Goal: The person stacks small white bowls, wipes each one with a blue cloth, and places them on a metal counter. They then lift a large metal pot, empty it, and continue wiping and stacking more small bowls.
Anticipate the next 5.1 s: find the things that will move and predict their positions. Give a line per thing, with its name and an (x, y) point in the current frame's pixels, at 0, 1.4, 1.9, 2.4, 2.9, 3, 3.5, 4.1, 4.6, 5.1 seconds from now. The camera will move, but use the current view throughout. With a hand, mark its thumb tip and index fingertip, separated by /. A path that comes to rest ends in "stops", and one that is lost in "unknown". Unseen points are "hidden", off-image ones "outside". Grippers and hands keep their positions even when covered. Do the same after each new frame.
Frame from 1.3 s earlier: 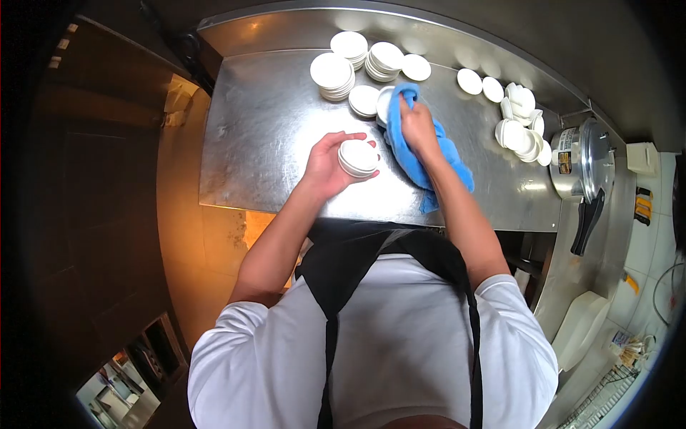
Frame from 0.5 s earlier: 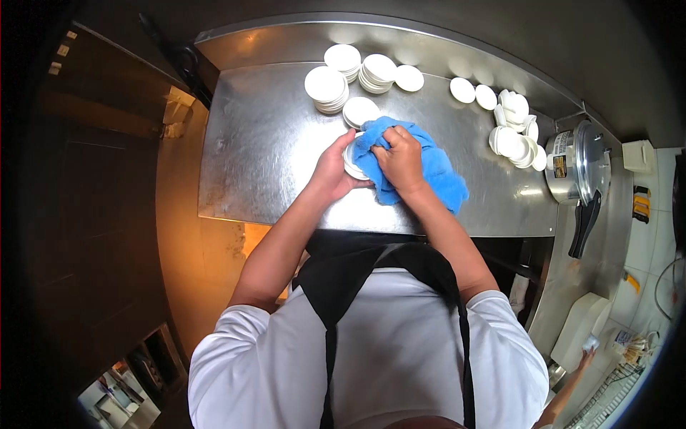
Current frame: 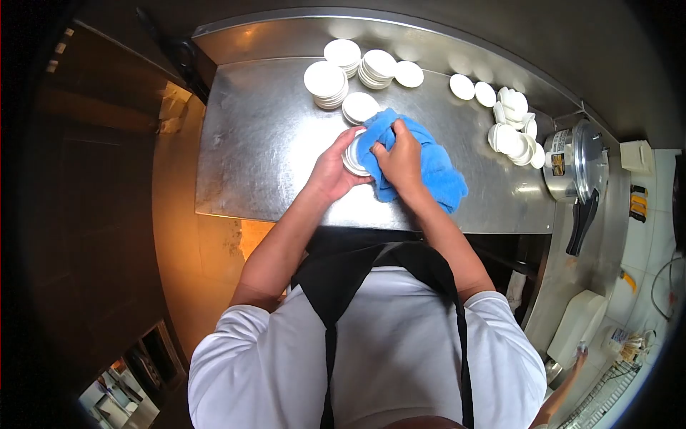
blue cloth: (420, 161) (395, 151) (410, 159) (403, 148) (397, 163) (405, 155) (436, 147) (469, 191) (485, 187) (479, 185)
stack of small white bowls: (355, 156) (340, 150) (351, 160) (344, 157) (368, 136) (385, 117) (367, 102) stops
stack of small white bowls: (462, 87) (462, 87) (462, 87) (462, 87) (462, 87) (462, 87) (462, 87) (468, 91) (513, 139) (496, 149)
small white bowl: hidden hidden hidden (377, 97) (363, 103) (363, 103) hidden hidden hidden hidden
left hand: (348, 131)/(367, 132) (322, 137)/(340, 131) (351, 128)/(375, 137) (324, 127)/(345, 133) (340, 141)/(359, 127) (336, 143)/(353, 128) (376, 150)/(377, 142) (462, 86)/(457, 80) (509, 138)/(507, 121) (503, 146)/(500, 141)
right hand: (372, 146)/(380, 135) (383, 109)/(384, 119) (375, 148)/(376, 136) (396, 101)/(396, 109) (383, 137)/(380, 131) (398, 120)/(395, 121) (459, 117)/(439, 113) (518, 193)/(506, 180) (522, 182)/(513, 175) (500, 159)/(498, 155)

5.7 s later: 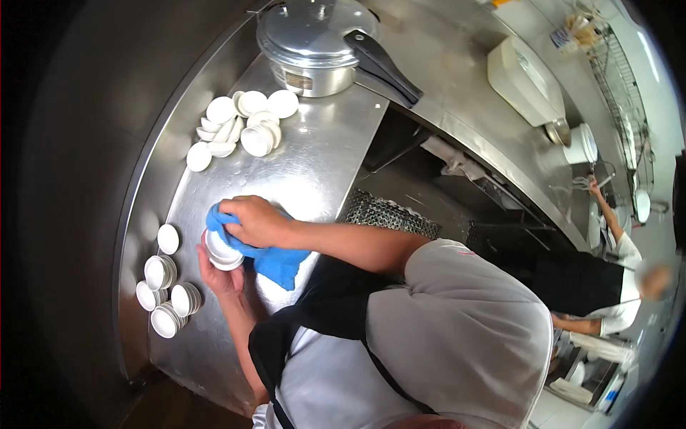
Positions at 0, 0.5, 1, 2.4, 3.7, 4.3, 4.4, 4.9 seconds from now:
blue cloth: (268, 251) (251, 262) (242, 254) (241, 232) (225, 257) (230, 253) (233, 243) (225, 243)
stack of small white bowls: (223, 250) (239, 290) (223, 323) (206, 280) (200, 279) (206, 273) (204, 276) (199, 285)
small white bowl: hidden (209, 265) (189, 233) (168, 237) hidden hidden hidden hidden
small white bowl: hidden hidden hidden hidden hidden (178, 260) (171, 238) (159, 241)
left hand: (197, 246)/(210, 225) (206, 281)/(225, 262) (203, 329)/(208, 310) (184, 286)/(190, 272) (173, 291)/(184, 273) (172, 282)/(188, 267) (171, 288)/(187, 272) (171, 309)/(178, 286)
right hand: (229, 225)/(225, 213) (218, 254)/(209, 244) (195, 235)/(198, 237) (180, 219)/(188, 217) (168, 252)/(177, 256) (172, 244)/(172, 241) (169, 229)/(177, 222) (155, 232)/(173, 214)

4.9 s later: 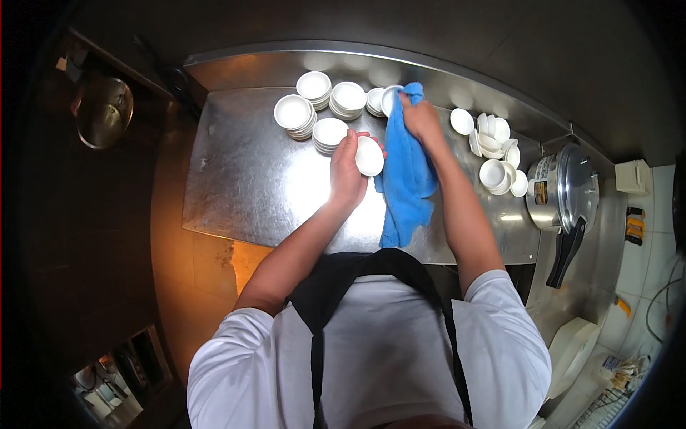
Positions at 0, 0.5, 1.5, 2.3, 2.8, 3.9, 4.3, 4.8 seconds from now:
blue cloth: (405, 172) (397, 180) (395, 176) (442, 215) (435, 210) (421, 216) (419, 222) (419, 223)
stack of small white bowls: (369, 157) (383, 130) (382, 98) stops
left hand: (345, 131)/(367, 134) (363, 132)/(373, 114) (389, 161)/(395, 160) (420, 179)/(428, 176) (408, 181)/(415, 175) (398, 190)/(397, 187) stops
right hand: (400, 95)/(412, 108) (386, 122)/(387, 124) (458, 148)/(453, 147) (434, 216)/(429, 198) (424, 214)/(422, 196) (414, 190)/(411, 184) stops

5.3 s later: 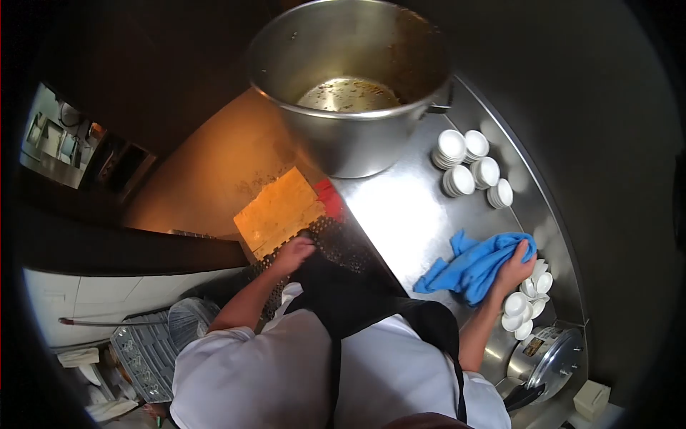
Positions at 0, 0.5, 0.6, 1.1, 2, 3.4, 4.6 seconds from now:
blue cloth: (477, 265) (373, 174) stops
large metal stockpot: (350, 86) (350, 86) (350, 86) (346, 68) (349, 68) (322, 36) (346, 191)
left hand: (312, 252)/(312, 250) (236, 207)/(233, 211) (241, 167)/(242, 173) (253, 43)/(271, 53) (268, 47)/(271, 56) (318, 2)/(329, 7) (401, 163)/(401, 167)
right hand: (519, 239)/(520, 242) (489, 192)/(483, 188) (495, 162)/(476, 155) (478, 80)/(462, 102) (456, 88)/(451, 105) (352, 72)/(364, 82) (296, 219)/(298, 224)

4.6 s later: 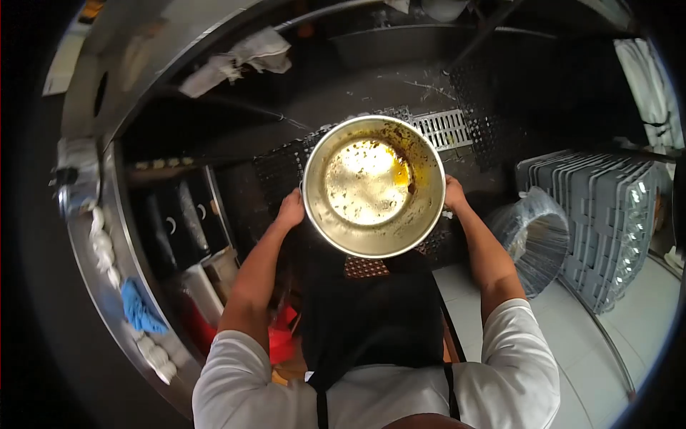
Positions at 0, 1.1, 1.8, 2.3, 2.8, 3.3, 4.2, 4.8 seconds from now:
blue cloth: (139, 308) (139, 308) (139, 308) (116, 310) (132, 300) (132, 300) (132, 300) (128, 311)
large metal stockpot: (373, 187) (362, 109) stops
stack of small white bowls: hidden hidden hidden (80, 324) (81, 288) (88, 311) (94, 339) (110, 371)
small white bowl: hidden hidden (86, 269) (86, 269) (83, 267) (89, 272) (104, 330) (119, 359)
left hand: (303, 193)/(303, 191) (302, 303)/(318, 296) (170, 383)/(164, 373) (106, 347)/(107, 344) (86, 277)/(92, 288) (98, 309)/(99, 309) (104, 343)/(101, 331) (122, 373)/(112, 348)
right hand: (434, 184)/(433, 179) (439, 258)/(442, 263) (128, 324)/(122, 311) (83, 317)/(83, 313) (78, 262)/(77, 252) (85, 272)/(84, 267) (95, 328)/(100, 324) (97, 323)/(99, 314)

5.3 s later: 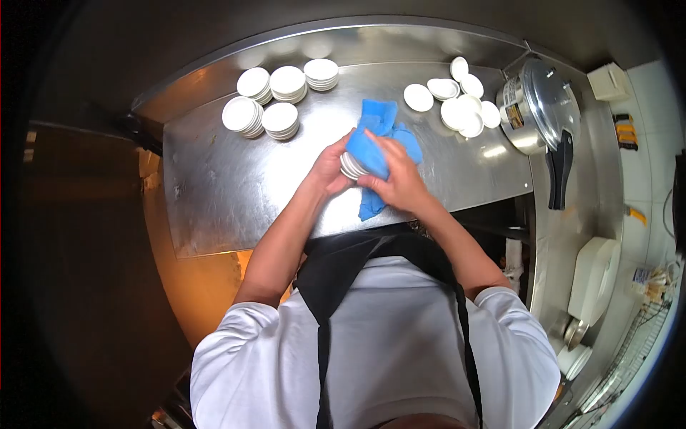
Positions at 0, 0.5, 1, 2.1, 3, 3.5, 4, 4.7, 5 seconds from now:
blue cloth: (381, 150) (396, 146) (411, 152) (372, 148) (386, 155) (384, 135) (370, 144) (422, 115) (421, 108)
stack of small white bowls: (355, 163) (346, 159) (349, 161) (315, 188) (371, 151) (360, 158) (317, 150) (374, 137) (437, 137)
small white bowl: (355, 142) (347, 152) (350, 154) (324, 115) (333, 104) stops
left hand: (351, 126)/(371, 130) (323, 130)/(356, 136) (330, 132)/(362, 139) (303, 164)/(324, 160) (358, 120)/(382, 126) (337, 131)/(365, 139) (299, 137)/(315, 127) (334, 132)/(364, 116) (385, 131)/(413, 114)
right hand: (362, 172)/(367, 143) (425, 115)/(411, 109) (438, 136)/(412, 128) (337, 99)/(352, 106) (382, 133)/(374, 115) (388, 97)/(382, 95) (358, 95)/(356, 102) (469, 85)/(436, 77) (461, 95)/(441, 80)

